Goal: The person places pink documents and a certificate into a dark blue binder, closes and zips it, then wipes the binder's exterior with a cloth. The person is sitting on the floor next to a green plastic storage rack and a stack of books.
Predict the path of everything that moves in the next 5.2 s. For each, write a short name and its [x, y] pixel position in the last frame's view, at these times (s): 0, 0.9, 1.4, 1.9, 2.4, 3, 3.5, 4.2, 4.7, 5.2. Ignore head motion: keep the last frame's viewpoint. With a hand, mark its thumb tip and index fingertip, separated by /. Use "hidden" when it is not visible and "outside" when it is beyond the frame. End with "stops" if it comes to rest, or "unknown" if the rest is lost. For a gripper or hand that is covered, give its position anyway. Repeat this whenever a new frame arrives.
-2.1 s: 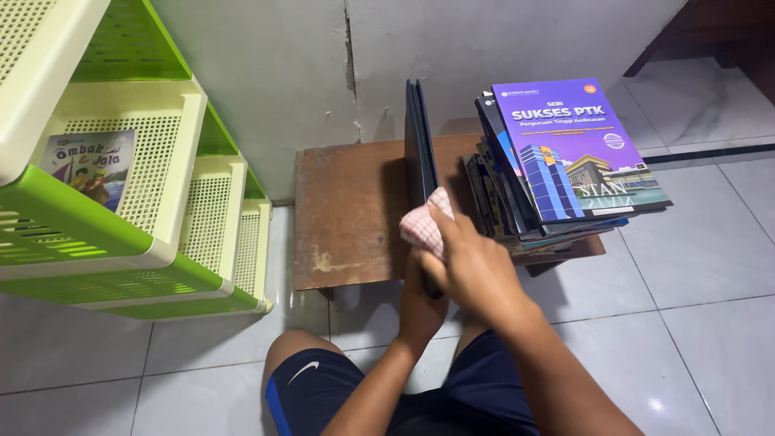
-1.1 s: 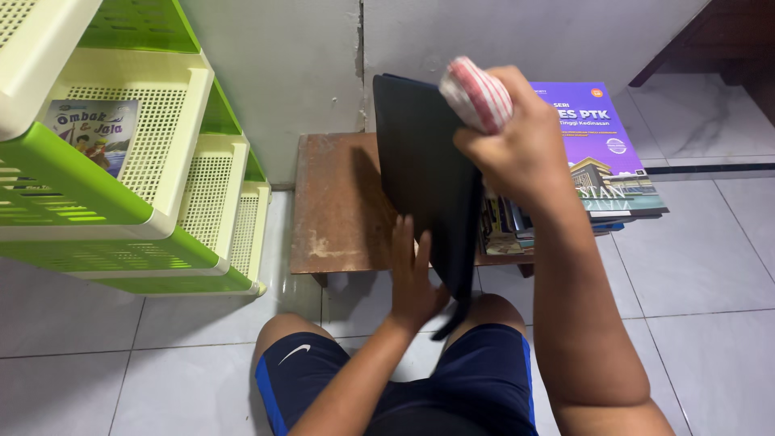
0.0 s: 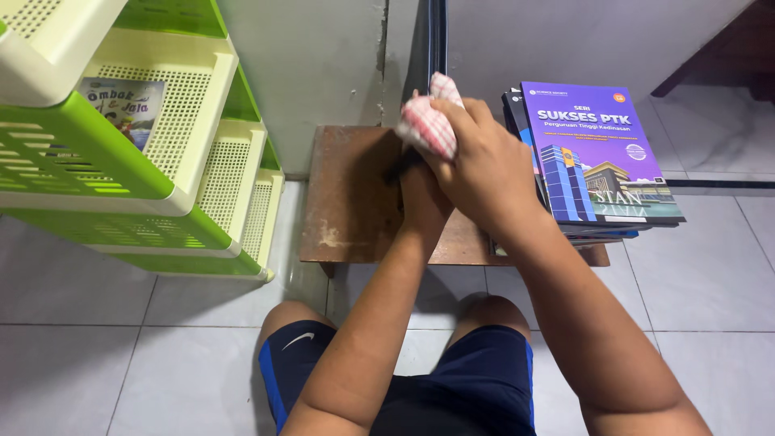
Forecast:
dark blue zip binder: [426, 85] [411, 84] [420, 79] [422, 155] [431, 233] [416, 224] [408, 201] [416, 204] [421, 207] [433, 154]
red and white checkered cloth: [430, 120] [406, 56] [421, 109] [395, 11] [396, 115] [386, 118] [397, 114] [401, 89] [421, 61] [459, 7]
left hand: [466, 137]/[441, 102] [407, 113]/[427, 96] [406, 150]/[428, 126] [447, 224]/[421, 196] [455, 306]/[423, 292] [429, 303]/[398, 266] [416, 317]/[383, 272] [439, 300]/[446, 268] [468, 323]/[463, 295] [444, 268]/[432, 241]
right hand: [428, 148]/[434, 101] [406, 94]/[423, 38] [412, 134]/[427, 89] [397, 42]/[415, 4] [404, 138]/[442, 134] [404, 140]/[412, 132] [407, 131]/[416, 114] [408, 108]/[419, 95] [424, 96]/[431, 62] [459, 35]/outside

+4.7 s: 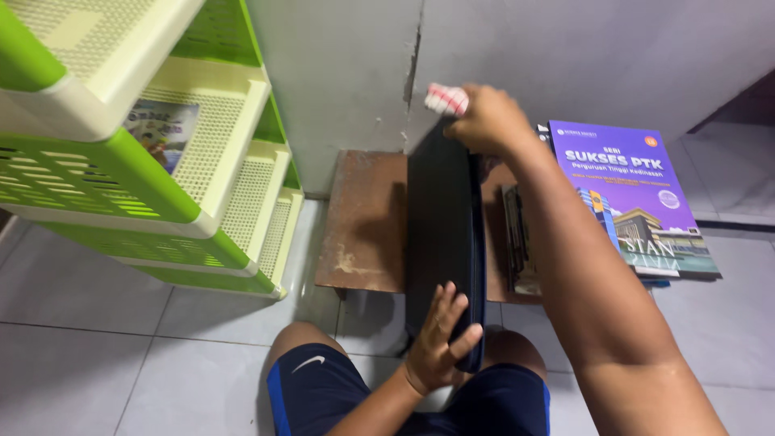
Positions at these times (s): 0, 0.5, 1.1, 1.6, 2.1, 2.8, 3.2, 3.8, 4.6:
dark blue zip binder: [444, 236] [457, 187] [455, 178] [436, 164] [463, 183] [460, 186] [460, 180] [457, 191] [443, 184]
red and white checkered cloth: [448, 101] [487, 58] [497, 136] [467, 205] [456, 135] [475, 141] [486, 236] [441, 88] [476, 199]
left hand: [488, 355]/[484, 326] [464, 298]/[453, 270] [490, 320]/[448, 246] [510, 258]/[479, 210] [485, 262]/[472, 222] [489, 264]/[479, 221] [483, 280]/[471, 229] [467, 272]/[456, 224] [458, 270]/[435, 232]
right hand: [450, 132]/[458, 102] [486, 82]/[496, 50] [481, 141]/[508, 113] [470, 229]/[479, 172] [445, 159]/[473, 127] [464, 171]/[488, 144] [483, 268]/[486, 197] [434, 120]/[458, 104] [454, 222]/[466, 177]

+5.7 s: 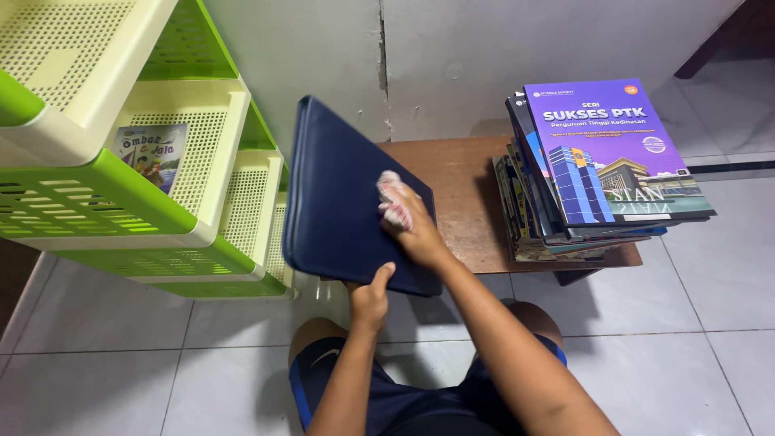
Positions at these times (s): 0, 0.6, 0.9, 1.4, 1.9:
dark blue zip binder: [355, 203] [381, 266] [387, 262] [392, 244] [399, 245]
red and white checkered cloth: [394, 201] [422, 181] [444, 178] [461, 263] [439, 303]
left hand: [390, 269]/[389, 265] [334, 274]/[348, 263] [318, 236]/[337, 236] [284, 275]/[322, 251] [335, 265]/[334, 250]
right hand: [389, 224]/[391, 193] [405, 203]/[409, 183] [422, 198]/[417, 195] [451, 237]/[442, 234] [445, 268]/[431, 272]

